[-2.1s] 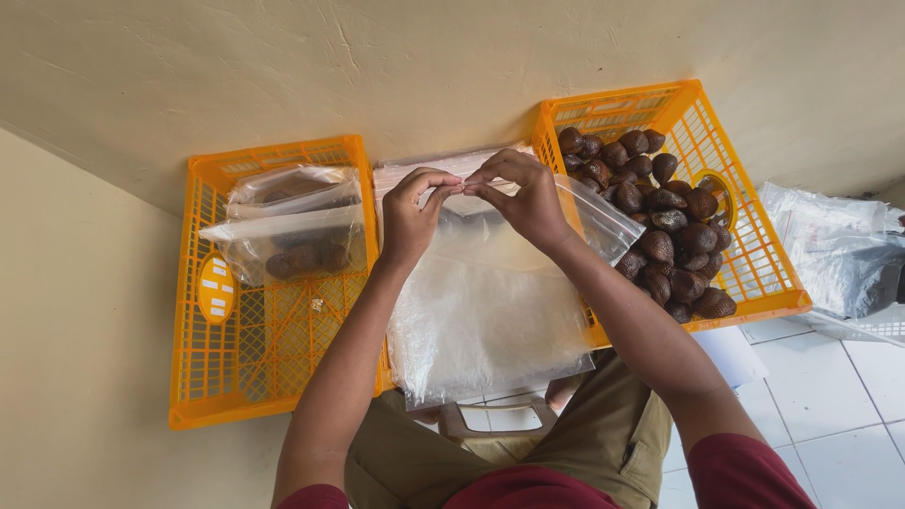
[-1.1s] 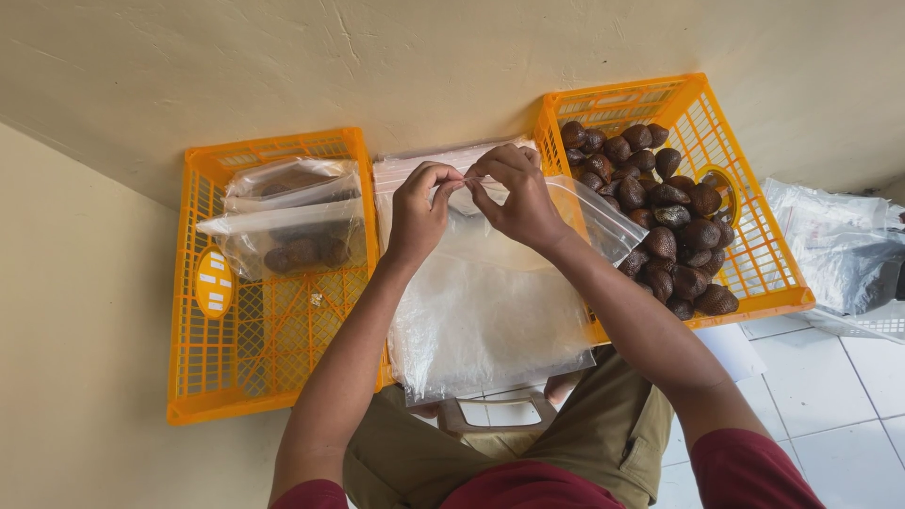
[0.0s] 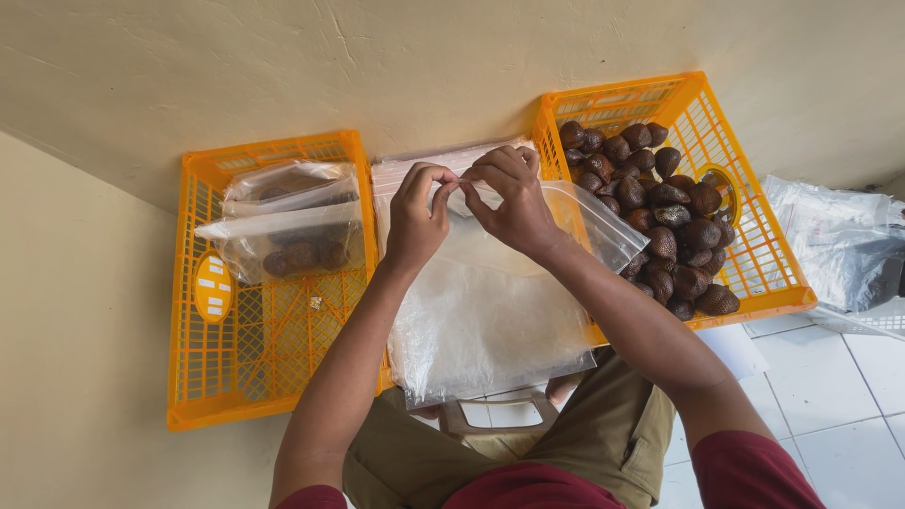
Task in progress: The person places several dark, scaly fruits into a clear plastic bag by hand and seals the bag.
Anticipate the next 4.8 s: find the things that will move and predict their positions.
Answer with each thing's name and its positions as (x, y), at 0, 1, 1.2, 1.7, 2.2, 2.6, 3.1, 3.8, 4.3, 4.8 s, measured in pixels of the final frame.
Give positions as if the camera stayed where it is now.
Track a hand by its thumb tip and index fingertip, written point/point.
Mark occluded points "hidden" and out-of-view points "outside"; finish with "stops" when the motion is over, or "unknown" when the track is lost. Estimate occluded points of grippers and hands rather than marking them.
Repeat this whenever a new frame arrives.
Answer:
clear zip bag with dark fruits: (486, 232) (486, 229) (485, 229) (481, 220) (478, 215) (474, 219) (472, 220) (473, 215) (472, 215) (466, 219)

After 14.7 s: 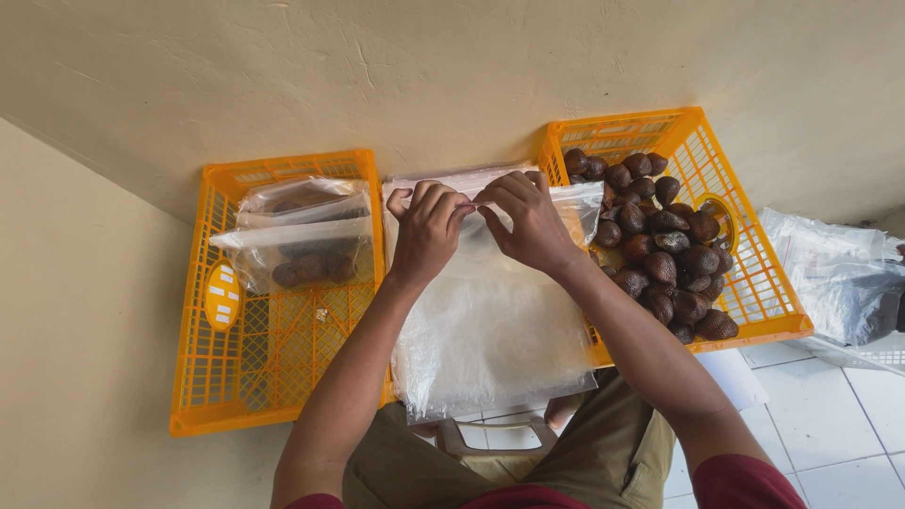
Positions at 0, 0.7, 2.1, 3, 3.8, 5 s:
clear zip bag with dark fruits: (478, 236) (481, 238) (484, 234) (481, 210) (474, 202) (473, 186)
left hand: (473, 204)/(465, 205) (470, 205)/(464, 206) (443, 186)/(439, 186) (453, 201)/(445, 171) (394, 164)/(391, 167) (355, 167)/(358, 152)
right hand: (482, 208)/(480, 206) (483, 211)/(480, 203) (490, 203)/(491, 201) (510, 197)/(505, 198) (576, 142)/(575, 144) (611, 148)/(618, 123)

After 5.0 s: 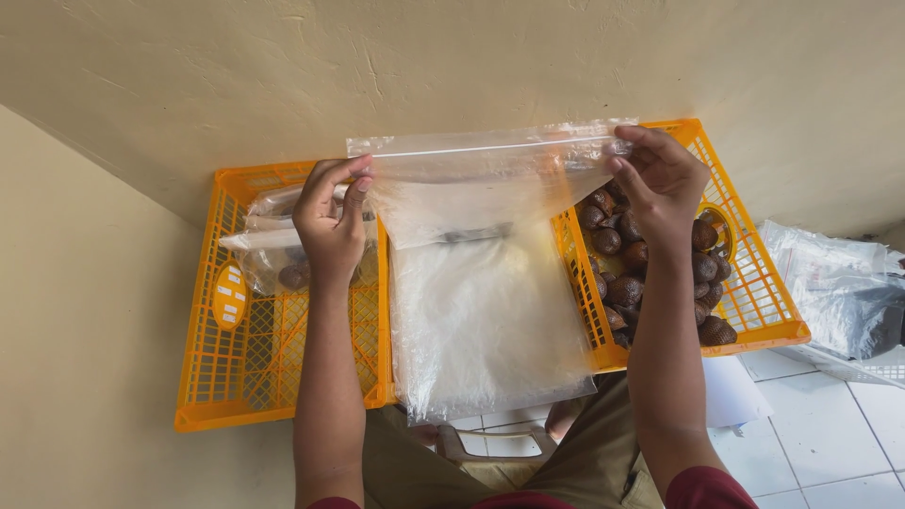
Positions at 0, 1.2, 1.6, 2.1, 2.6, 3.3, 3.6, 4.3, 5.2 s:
clear zip bag with dark fruits: (478, 191) (480, 204) (478, 206) (479, 208) (479, 208) (478, 203) (479, 205) (478, 207) (479, 215)
left hand: (366, 171)/(370, 156) (365, 172)/(379, 174) (393, 200)/(382, 175) (392, 208)/(391, 183) (391, 198)/(397, 195) (388, 197)/(389, 176) (391, 192)/(388, 173) (379, 183)/(391, 177) (399, 198)/(402, 194)
right hand: (611, 156)/(618, 133) (610, 158)/(607, 151) (583, 193)/(590, 152) (587, 177)/(587, 165) (589, 173)/(590, 156) (581, 190)/(585, 155) (581, 185)/(583, 160) (593, 165)/(594, 150) (577, 181)/(573, 171)

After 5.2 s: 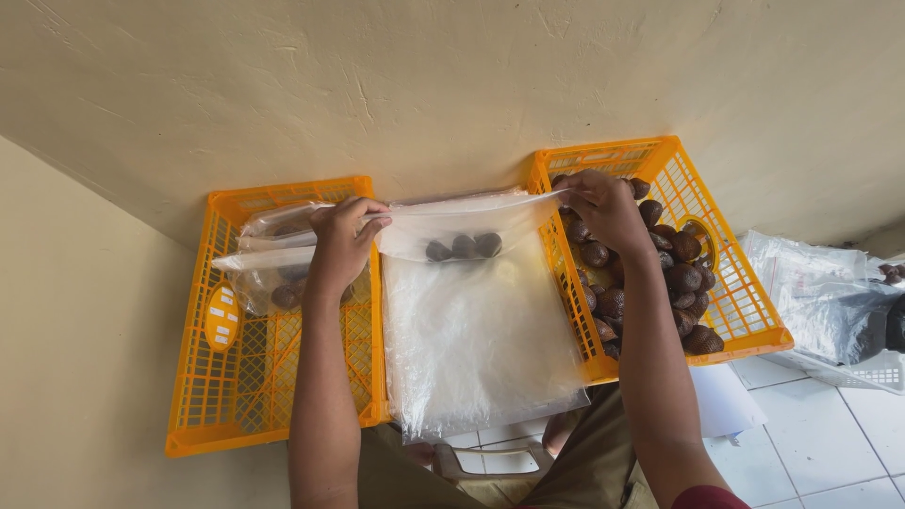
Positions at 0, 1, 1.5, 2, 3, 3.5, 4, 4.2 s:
clear zip bag with dark fruits: (465, 232) (466, 245) (464, 248) (463, 251) (464, 260) stops
left hand: (387, 217)/(390, 213) (386, 233)/(388, 228) (374, 235)/(401, 230) (396, 248)/(398, 237) (437, 266)/(448, 238) (434, 264)/(445, 258) stops
right hand: (559, 197)/(555, 187) (550, 207)/(547, 198) (548, 207)/(543, 198) (537, 222)/(531, 211) (499, 238)/(489, 233) (503, 266)/(486, 249) (498, 252)/(488, 252) (506, 262)/(500, 246)

